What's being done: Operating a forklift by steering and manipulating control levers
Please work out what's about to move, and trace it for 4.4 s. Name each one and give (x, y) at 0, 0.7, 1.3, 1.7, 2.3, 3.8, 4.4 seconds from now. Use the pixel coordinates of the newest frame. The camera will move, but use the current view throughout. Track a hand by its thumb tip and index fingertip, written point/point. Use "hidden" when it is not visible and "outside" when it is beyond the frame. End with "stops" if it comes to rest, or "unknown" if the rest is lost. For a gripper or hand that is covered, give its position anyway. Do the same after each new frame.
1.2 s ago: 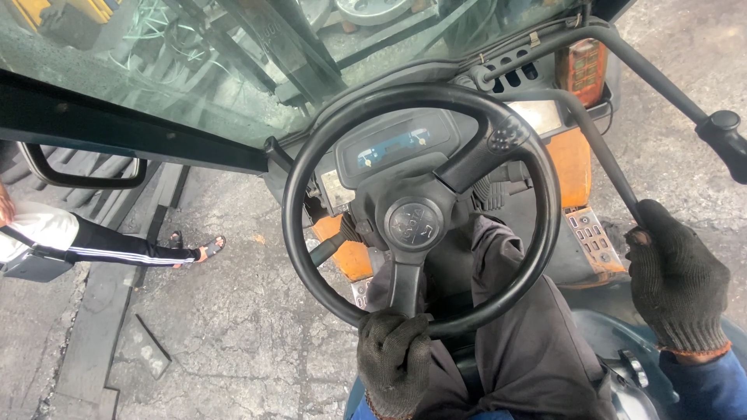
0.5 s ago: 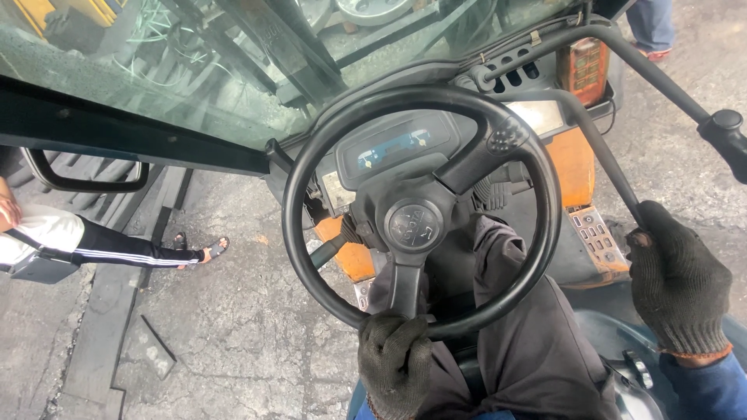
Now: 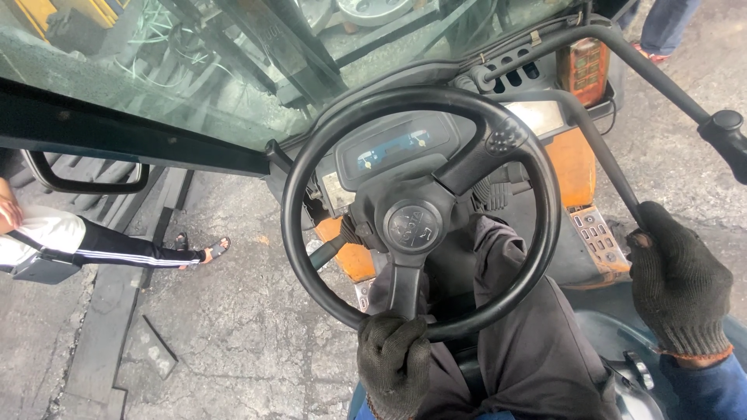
short bent hydraulic control lever: (603, 155) (601, 148) (610, 135) (607, 114) (609, 99) (600, 97) (626, 61)
black direction selector stalk: (327, 251) (327, 251) (329, 236) (331, 240) (331, 240) (329, 238) (325, 217)
left hand: (422, 339)/(422, 324) (276, 274)/(269, 253) (305, 234)/(311, 234) (303, 258)/(297, 234) (335, 267)/(317, 238) (336, 269)/(327, 239) (333, 252)/(288, 217)
right hand: (644, 241)/(647, 208) (645, 233)/(648, 205) (652, 211)/(654, 183) (652, 183)/(652, 157) (656, 162)/(647, 144) (649, 158)/(637, 149) (658, 108)/(664, 95)

